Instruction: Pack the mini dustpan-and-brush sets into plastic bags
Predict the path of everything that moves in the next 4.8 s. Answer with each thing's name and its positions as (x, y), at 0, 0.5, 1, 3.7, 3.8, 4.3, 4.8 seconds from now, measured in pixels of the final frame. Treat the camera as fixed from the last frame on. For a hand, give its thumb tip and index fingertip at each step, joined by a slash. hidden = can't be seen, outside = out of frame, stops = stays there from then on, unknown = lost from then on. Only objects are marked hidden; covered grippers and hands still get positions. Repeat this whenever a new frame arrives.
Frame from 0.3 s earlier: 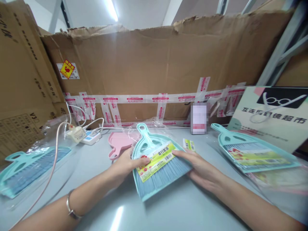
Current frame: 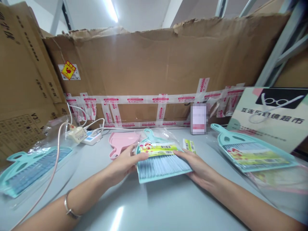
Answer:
teal dustpan: (160, 158) (158, 142) (162, 136) (242, 149) (245, 149) (297, 188) (297, 188)
teal brush with blue bristles: (157, 153) (156, 139) (160, 133) (239, 144) (242, 145) (285, 177) (285, 177)
yellow-green label card: (159, 150) (156, 139) (162, 134) (253, 151) (254, 151) (297, 183) (297, 183)
clear plastic bag: (158, 144) (157, 143) (161, 141) (244, 152) (247, 152) (295, 188) (295, 188)
pink dustpan: (123, 141) (123, 141) (123, 141) (119, 142) (120, 141) (119, 145) (112, 141)
left hand: (150, 155)/(149, 145) (145, 148)/(144, 145) (152, 179)/(150, 139) (135, 145)/(138, 150) (136, 148)/(137, 145) (131, 150)/(134, 148) (106, 145)/(113, 141)
right hand: (171, 151)/(169, 149) (173, 153)/(171, 147) (176, 147)/(176, 151) (262, 143)/(270, 147) (261, 145)/(269, 145) (307, 146)/(296, 147) outside

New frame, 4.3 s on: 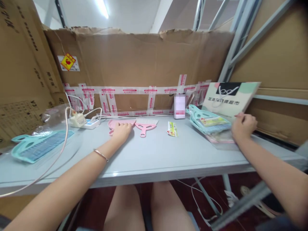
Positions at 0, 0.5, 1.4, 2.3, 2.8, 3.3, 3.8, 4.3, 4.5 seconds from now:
pink dustpan: (119, 126) (115, 120) (153, 138) (138, 147) (130, 151) (144, 139) (155, 148) stops
pink brush with white bristles: (145, 126) (145, 126) hidden hidden (162, 105) (144, 132) (153, 139) stops
left hand: (129, 130)/(131, 130) (109, 124)/(114, 122) (135, 120)/(139, 117) (135, 129)/(139, 127) (132, 131)/(134, 133) (141, 128)/(141, 128) (148, 133)/(142, 139) stops
right hand: (240, 119)/(235, 120) (258, 117)/(247, 115) (153, 123)/(152, 125) (152, 131)/(150, 131) (169, 104)/(163, 107) (149, 122)/(152, 124) (149, 120)/(149, 125) (149, 123)/(152, 127) (149, 126)/(149, 127)

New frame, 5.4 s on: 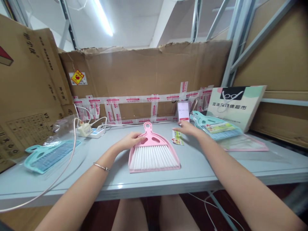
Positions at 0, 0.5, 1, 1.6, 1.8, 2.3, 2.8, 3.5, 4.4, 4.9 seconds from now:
pink dustpan: (153, 153) (153, 153) (148, 140) (148, 128) (149, 128) (147, 127) (149, 127) (159, 118) (160, 143) (156, 143)
pink brush with white bristles: (151, 144) (152, 144) (146, 135) (146, 125) (147, 125) (145, 123) (146, 124) (156, 115) (156, 139) (152, 139)
yellow-green label card: (177, 137) (177, 137) (162, 123) (156, 129) (158, 129) (150, 121) (152, 116) (153, 101) (161, 129) (157, 131)
clear plastic bag: (62, 128) (62, 128) (62, 128) (62, 128) (62, 128) (62, 128) (86, 132) (119, 138) (126, 127) (139, 133)
left hand: (147, 138)/(141, 143) (147, 138)/(142, 144) (142, 130)/(141, 132) (148, 133)/(140, 121) (149, 134)/(141, 121) (146, 130)/(140, 122) unknown
right hand: (170, 128)/(173, 124) (175, 131)/(177, 133) (160, 120)/(171, 107) (153, 127)/(161, 112) (153, 126)/(166, 110) (152, 127)/(150, 125) (153, 125)/(152, 123) (162, 117)/(162, 113) (162, 140)/(160, 141) (158, 140)/(156, 141)

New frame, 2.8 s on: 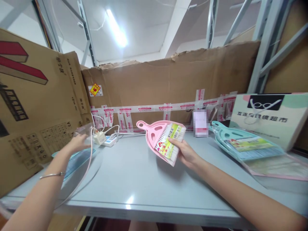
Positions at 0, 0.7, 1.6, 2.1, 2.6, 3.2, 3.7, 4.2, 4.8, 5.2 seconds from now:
pink dustpan: (163, 140) (175, 132) (176, 161) (171, 161) (169, 156) (164, 151) (163, 148) (166, 144) (164, 144) (167, 156)
pink brush with white bristles: (160, 137) (172, 128) (171, 155) (168, 155) (166, 151) (162, 146) (163, 145) (165, 141) (163, 140) (166, 151)
yellow-green label card: (171, 142) (181, 133) (183, 162) (179, 163) (172, 160) (163, 150) (162, 146) (164, 142) (163, 142) (167, 156)
clear plastic bag: (102, 143) (133, 152) (139, 139) (153, 146) (156, 145) (161, 145) (163, 148) (165, 148) (164, 150) (167, 162)
right hand: (168, 139)/(167, 135) (178, 131)/(178, 126) (178, 157)/(176, 157) (174, 158)/(172, 157) (172, 154)/(171, 153) (172, 145)/(169, 143) (177, 152)/(169, 146) (178, 144)/(183, 143) (180, 168)/(175, 148) (194, 172)/(186, 166)

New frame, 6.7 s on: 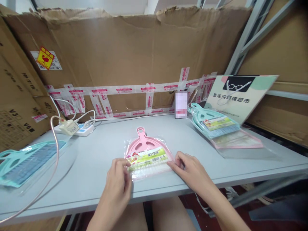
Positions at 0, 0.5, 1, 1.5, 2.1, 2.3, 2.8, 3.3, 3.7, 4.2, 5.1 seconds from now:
yellow-green label card: (218, 123) (218, 123) (218, 123) (218, 123) (218, 123) (218, 123) (218, 123) (218, 123) (218, 123) (218, 123) (225, 120)
pink dustpan: (147, 155) (148, 159) (149, 157) (142, 130) (164, 111) (173, 106) (139, 128) (121, 131) (119, 145) (106, 134) (98, 137)
pink brush with white bristles: (145, 150) (146, 152) (147, 152) (138, 127) (161, 109) (170, 103) (137, 125) (114, 124) (110, 135) (127, 133) (136, 136)
yellow-green label card: (147, 157) (146, 158) (149, 157) (144, 130) (163, 130) stops
clear plastic bag: (147, 159) (149, 164) (151, 162) (141, 131) (18, 106) (8, 140) stops
left hand: (128, 174)/(131, 168) (124, 154)/(125, 147) (141, 146)/(140, 145) (131, 127)/(130, 126) (26, 115)/outside (47, 109)/outside (128, 129)/(126, 119) (119, 134)/(113, 125) (112, 141)/(107, 135) (104, 136)/(102, 140) (142, 160)/(146, 145)
right hand: (169, 161)/(180, 168) (183, 168)/(177, 180) (170, 177)/(168, 178) (154, 129)/(157, 125) (169, 115)/(174, 110) (178, 108)/(184, 105) (150, 123)/(152, 111) (124, 132)/(119, 129) (124, 139)/(127, 137) (134, 139)/(130, 142) (193, 121)/(197, 115)

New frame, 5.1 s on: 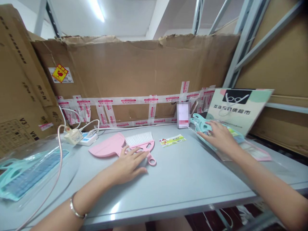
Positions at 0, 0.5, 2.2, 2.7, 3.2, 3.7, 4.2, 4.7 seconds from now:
teal dustpan: (217, 130) (215, 132) (151, 130) (159, 125) (154, 127) (106, 134) (105, 140) (105, 140)
teal brush with blue bristles: (214, 128) (212, 129) (149, 126) (158, 122) (156, 118) (144, 131) (145, 143) (145, 143)
yellow-green label card: (230, 131) (222, 130) (156, 131) (168, 129) (175, 134) (182, 138) (177, 144) (177, 142)
clear plastic bag: (218, 132) (216, 134) hidden (28, 140) stops
left hand: (147, 171)/(151, 156) (138, 154)/(143, 149) unknown
right hand: (198, 132)/(201, 126) (206, 130)/(205, 127) (161, 133)/(162, 128) (169, 126)/(168, 121) (153, 129)/(151, 125) (152, 138)/(143, 137) (171, 137)/(163, 133) (230, 134)/(234, 135)

